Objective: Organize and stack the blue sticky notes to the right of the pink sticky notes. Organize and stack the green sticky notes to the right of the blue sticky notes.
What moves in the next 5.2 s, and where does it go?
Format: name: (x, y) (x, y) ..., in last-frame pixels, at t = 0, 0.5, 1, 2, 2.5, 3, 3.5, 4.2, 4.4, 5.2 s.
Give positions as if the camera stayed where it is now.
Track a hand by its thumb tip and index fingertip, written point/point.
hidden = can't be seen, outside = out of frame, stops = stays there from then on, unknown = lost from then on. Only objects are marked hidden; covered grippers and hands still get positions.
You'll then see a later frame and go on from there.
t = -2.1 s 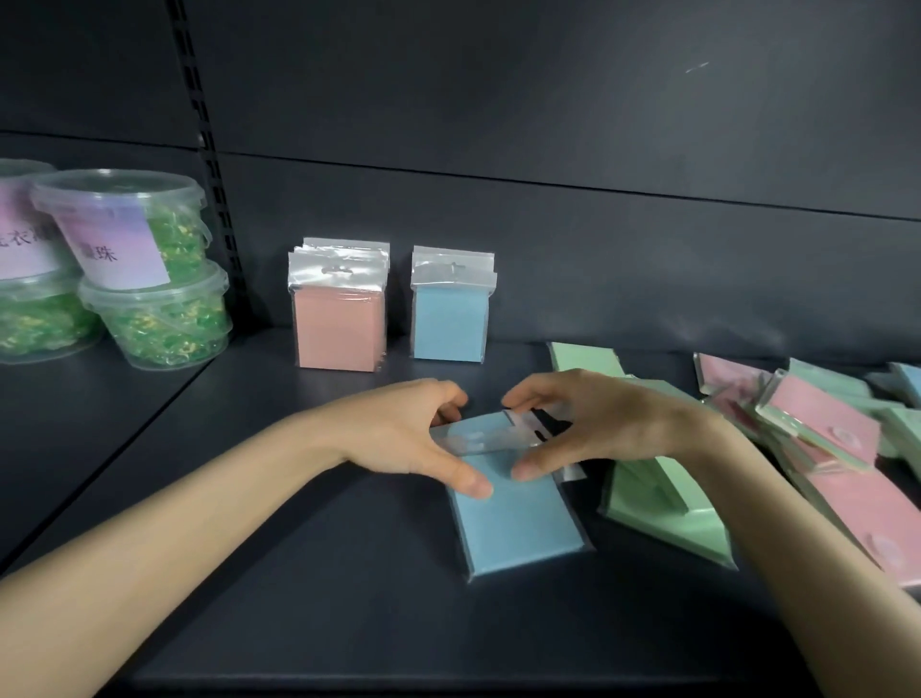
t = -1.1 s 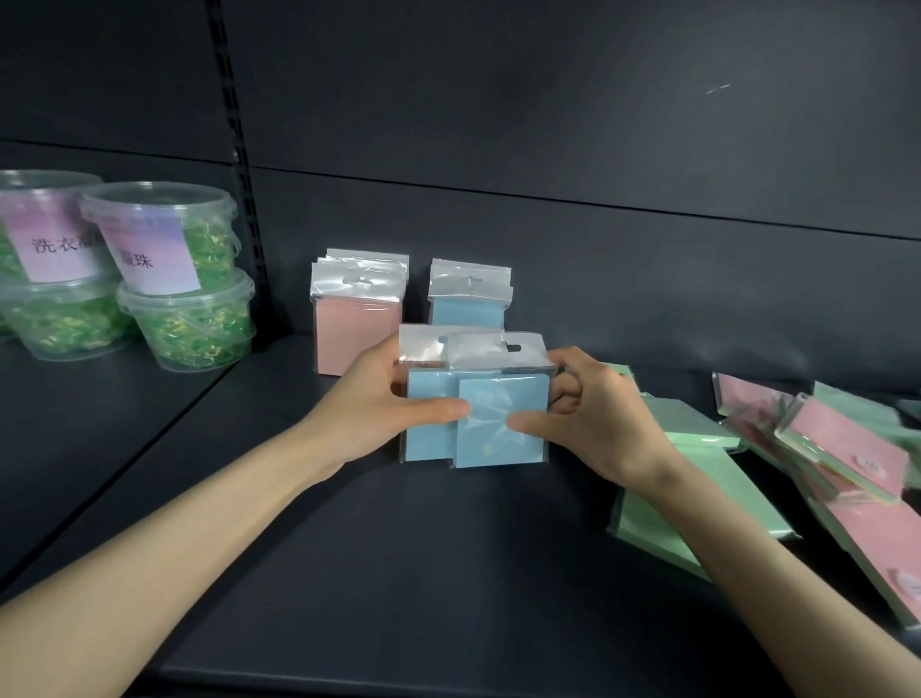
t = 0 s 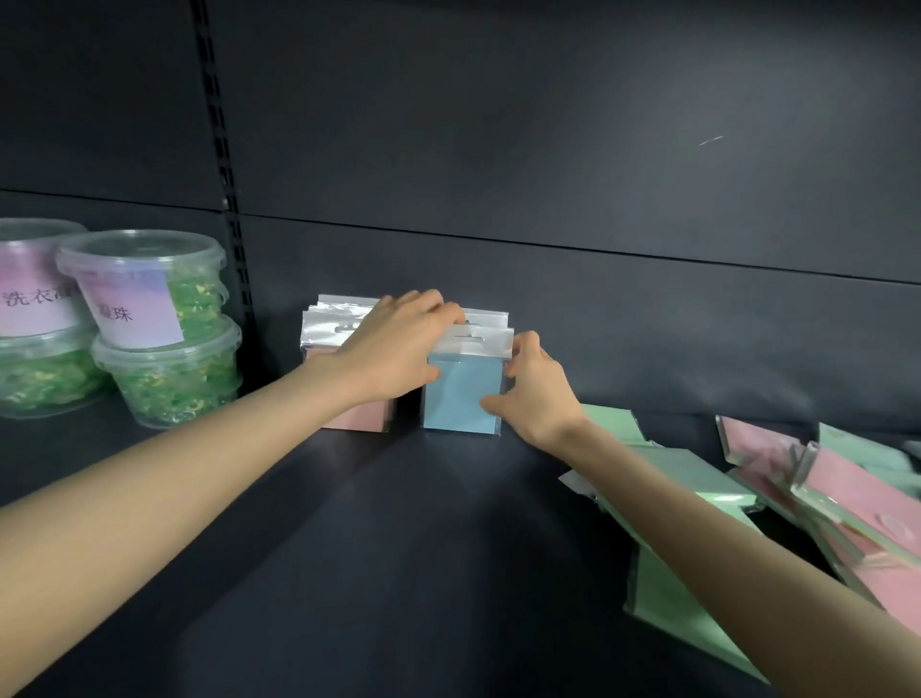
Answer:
green sticky note pack: (613, 423) (613, 423) (613, 423) (613, 423) (615, 423) (608, 417) (611, 425) (604, 374) (601, 374) (565, 391)
green sticky note pack: (691, 475) (691, 475) (691, 475) (691, 475) (700, 480) (731, 469) (743, 455) (698, 403) (690, 400) (621, 381)
left hand: (439, 362)/(463, 311) (450, 360)/(473, 328) (451, 362)/(471, 330) (587, 415)/(584, 395) (634, 418)/(573, 391) (604, 428)/(573, 406) (621, 433)/(586, 416) (601, 369)/(601, 351) (597, 370)/(595, 359) (581, 369)/(569, 351)
right hand: (488, 396)/(505, 357) (484, 397)/(493, 374) (480, 400)/(493, 381) (633, 421)/(639, 397) (662, 466)/(651, 440) (690, 456)/(703, 449) (707, 439)/(725, 428) (696, 407)/(689, 383) (687, 405)/(676, 386) (617, 389)/(612, 357)

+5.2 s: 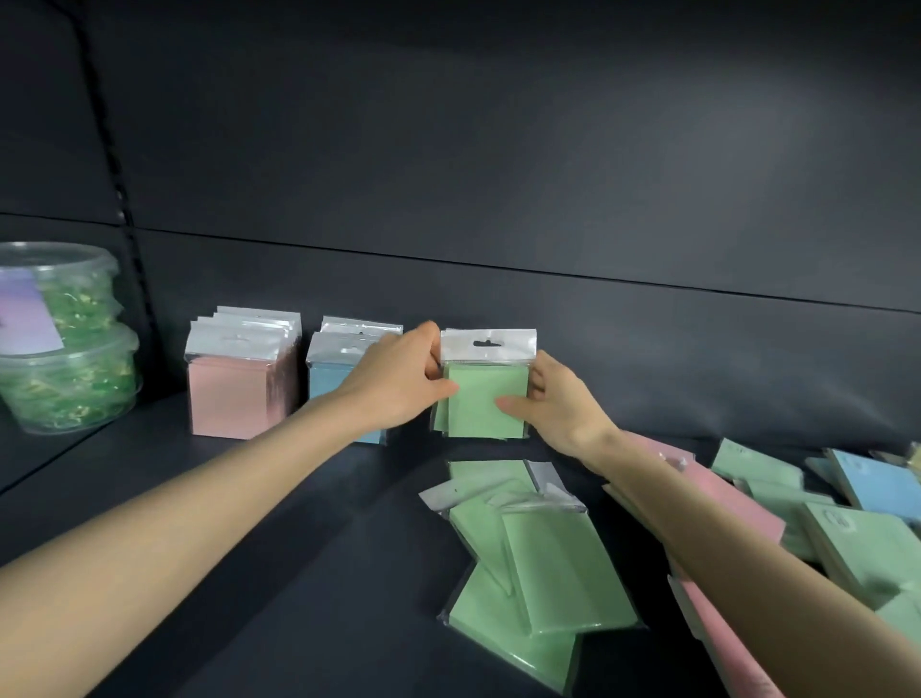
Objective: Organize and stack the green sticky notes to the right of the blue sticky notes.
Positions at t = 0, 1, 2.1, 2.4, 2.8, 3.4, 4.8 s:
green sticky note pack: (486, 391) (460, 392) stops
green sticky note pack: (566, 566) (566, 566) (566, 563) (570, 566) (568, 532) (552, 509) (476, 415)
green sticky note packs: (482, 530) (482, 530) (487, 540) (488, 545) (483, 538) (475, 544) (433, 428)
left hand: (455, 380)/(440, 362) (444, 359)/(443, 339) (523, 494)/(486, 437) (499, 509)/(475, 467) (472, 540)/(468, 457) (475, 546)/(466, 471) (453, 406)/(455, 359)
right hand: (493, 400)/(498, 369) (484, 410)/(495, 377) (537, 526)/(541, 473) (542, 552)/(532, 477) (541, 520)/(536, 446) (526, 484)/(531, 426) (493, 435)/(501, 401)

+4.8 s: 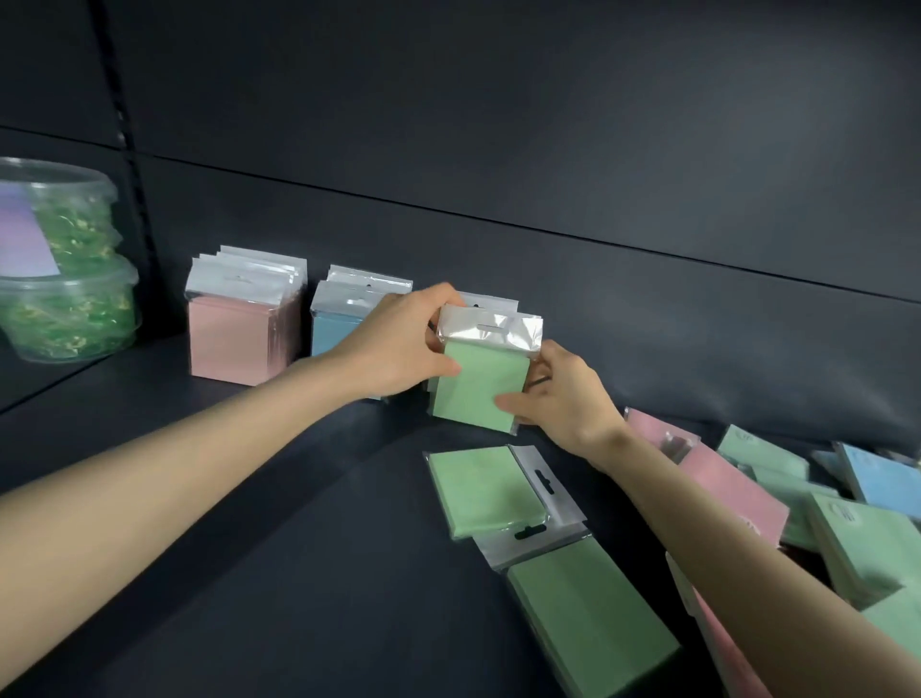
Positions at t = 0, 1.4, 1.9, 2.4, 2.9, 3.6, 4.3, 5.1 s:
green sticky note pack: (482, 377) (466, 354) (484, 341) (484, 341) (484, 341) (484, 341) (484, 341) hidden
green sticky note pack: (492, 491) (492, 491) (491, 487) (466, 464) (461, 405) (507, 439) (472, 369) hidden
green sticky note pack: (584, 606) (584, 606) (581, 608) (554, 593) (555, 496) (508, 465) (464, 379) (457, 372)
left hand: (459, 366)/(465, 319) (483, 346)/(490, 306) (513, 523)/(491, 422) (499, 482)/(467, 429) (458, 401)/(457, 380) (508, 472)/(511, 404) (446, 360)/(459, 323) (449, 352)/(467, 327)
right hand: (497, 400)/(509, 366) (514, 398)/(530, 369) (557, 603)/(540, 503) (539, 603)/(535, 463) (547, 485)/(568, 457) (525, 464)/(562, 420) (496, 389)/(504, 371) (485, 390)/(504, 384)

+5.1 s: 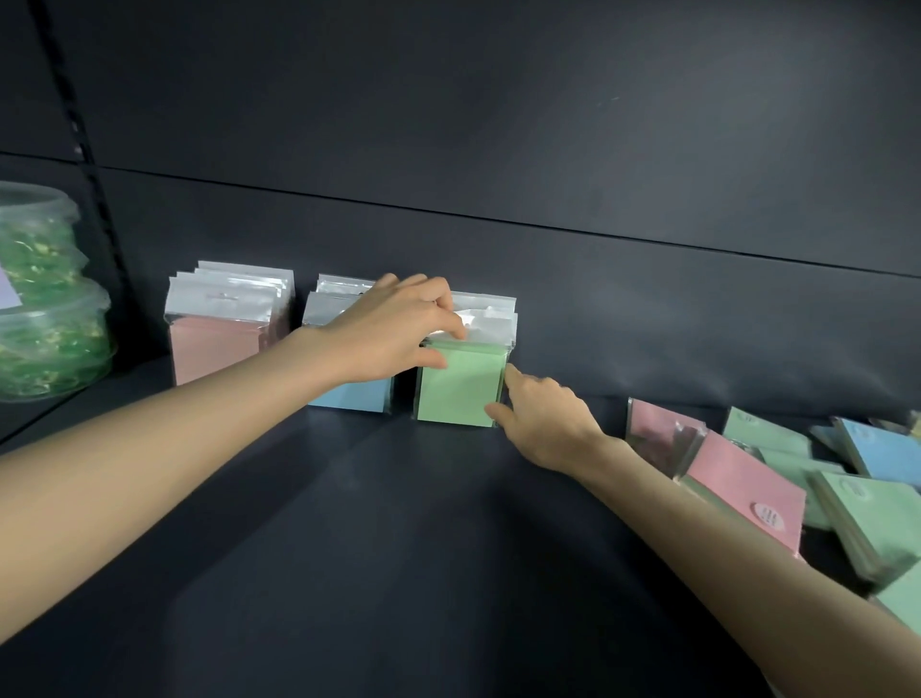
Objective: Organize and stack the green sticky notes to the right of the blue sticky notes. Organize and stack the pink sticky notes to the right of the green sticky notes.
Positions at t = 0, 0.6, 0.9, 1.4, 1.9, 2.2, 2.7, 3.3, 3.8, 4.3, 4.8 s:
pink sticky note pack: (745, 488) (745, 488) (745, 488) (745, 488) (745, 488) (745, 488) (745, 488) (745, 488) (745, 488) (754, 470) (751, 377)
left hand: (453, 358)/(469, 331) (460, 364)/(479, 313) (463, 364)/(480, 337) (450, 356)/(462, 305) (441, 400)/(413, 338) (439, 394)/(424, 345) (428, 390)/(422, 379) (480, 365)/(479, 326) (689, 408)/(650, 408) (728, 419)/(674, 456) (659, 385)/(629, 402)
right hand: (492, 394)/(509, 386) (473, 408)/(505, 374) (471, 415)/(495, 361) (474, 414)/(503, 354) (485, 383)/(490, 304) (494, 375)/(484, 307) (494, 375)/(483, 311) (568, 347)/(577, 291) (726, 420)/(719, 397) (739, 477)/(724, 458) (734, 374)/(743, 352)

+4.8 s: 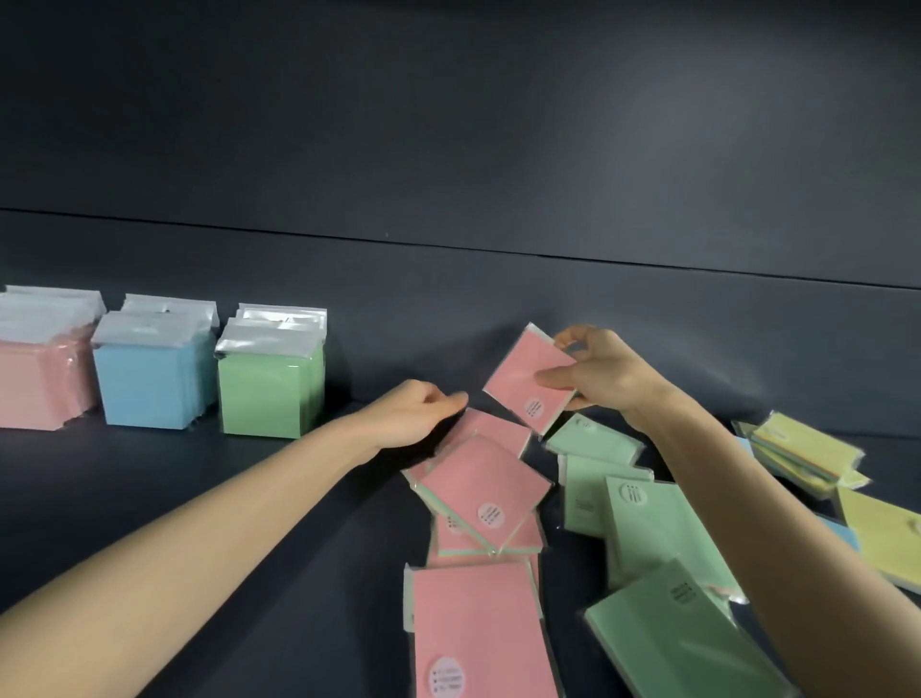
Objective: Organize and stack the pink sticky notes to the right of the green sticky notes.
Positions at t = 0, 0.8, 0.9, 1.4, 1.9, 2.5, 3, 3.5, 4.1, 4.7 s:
pink sticky note pack: (534, 379) (517, 368) (511, 371) (485, 391) (410, 385) (394, 382) (386, 384) stops
pink sticky note pack: (488, 432) (463, 409) (459, 400) (448, 401) (389, 390) hidden hidden hidden hidden hidden
pink sticky note pack: (484, 491) (484, 491) (484, 491) (484, 491) (484, 491) (484, 491) (484, 491) (499, 482) (509, 442) (477, 439)
pink sticky note pack: (422, 476) (422, 476) (422, 476) (422, 476) (422, 476) (422, 476) (422, 476) (431, 474) (425, 455) (415, 442)
left hand: (468, 391)/(455, 410) (464, 396)/(460, 385) (458, 365)/(466, 366) (467, 396)/(482, 365) (404, 372)/(419, 351) (400, 365)/(419, 334) (439, 400)/(431, 403) (454, 487)/(435, 450) (409, 445)/(418, 426) (409, 427)/(422, 408)
right hand: (538, 377)/(548, 354) (529, 379)/(540, 368) (522, 381)/(529, 369) (496, 403)/(519, 376) (444, 396)/(458, 359) (438, 388)/(471, 352) (467, 423)/(480, 408) (485, 489)/(501, 464) (502, 448)/(501, 397) (488, 432)/(502, 410)

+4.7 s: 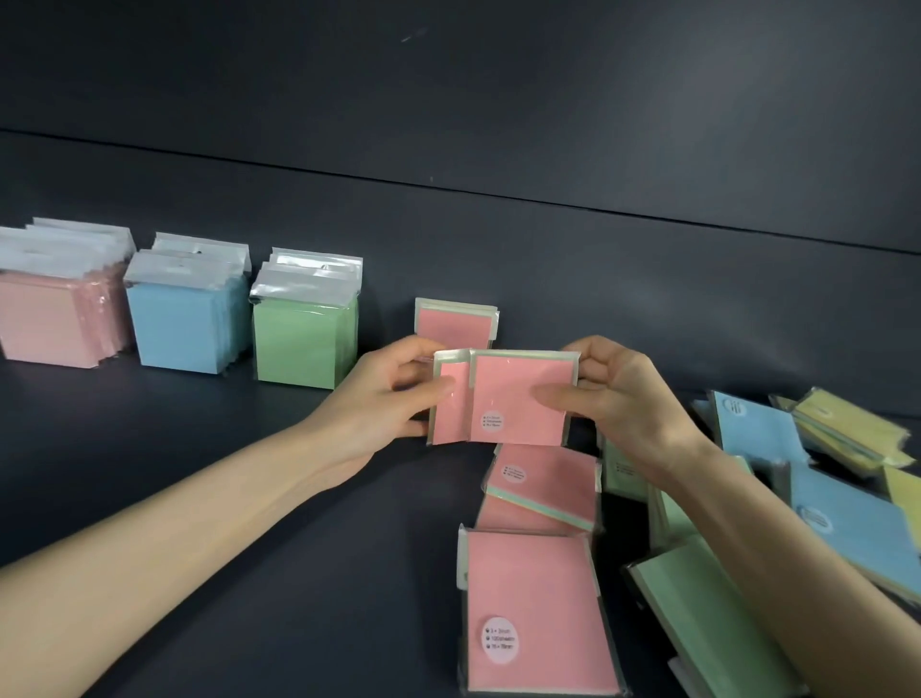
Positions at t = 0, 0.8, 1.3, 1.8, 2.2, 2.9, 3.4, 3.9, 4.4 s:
pink sticky note pack: (521, 399) (502, 398) (457, 373) (451, 352) stops
pink sticky note pack: (453, 399) (435, 407) (416, 377) hidden hidden hidden hidden hidden hidden
pink sticky note pack: (544, 482) (544, 482) (544, 482) (544, 482) (544, 482) (554, 478) (586, 489) (588, 409) (524, 474)
pink sticky note pack: (537, 612) (537, 612) (537, 612) (537, 612) (537, 612) (537, 612) (500, 567) (445, 448) (452, 437)
left hand: (451, 383)/(464, 364) (479, 396)/(477, 364) (437, 367)/(463, 330) (433, 342)/(452, 296) (433, 334)/(453, 289) (523, 487)/(503, 461) (506, 552)/(488, 506) (439, 433)/(437, 398) (481, 424)/(485, 399)
right hand: (532, 391)/(547, 370) (525, 390)/(529, 371) (477, 366)/(474, 338) (478, 360)/(481, 308) (479, 353)/(480, 301) (530, 460)/(524, 413) (537, 478)/(545, 418) (595, 376)/(597, 354) (516, 424)/(506, 399)

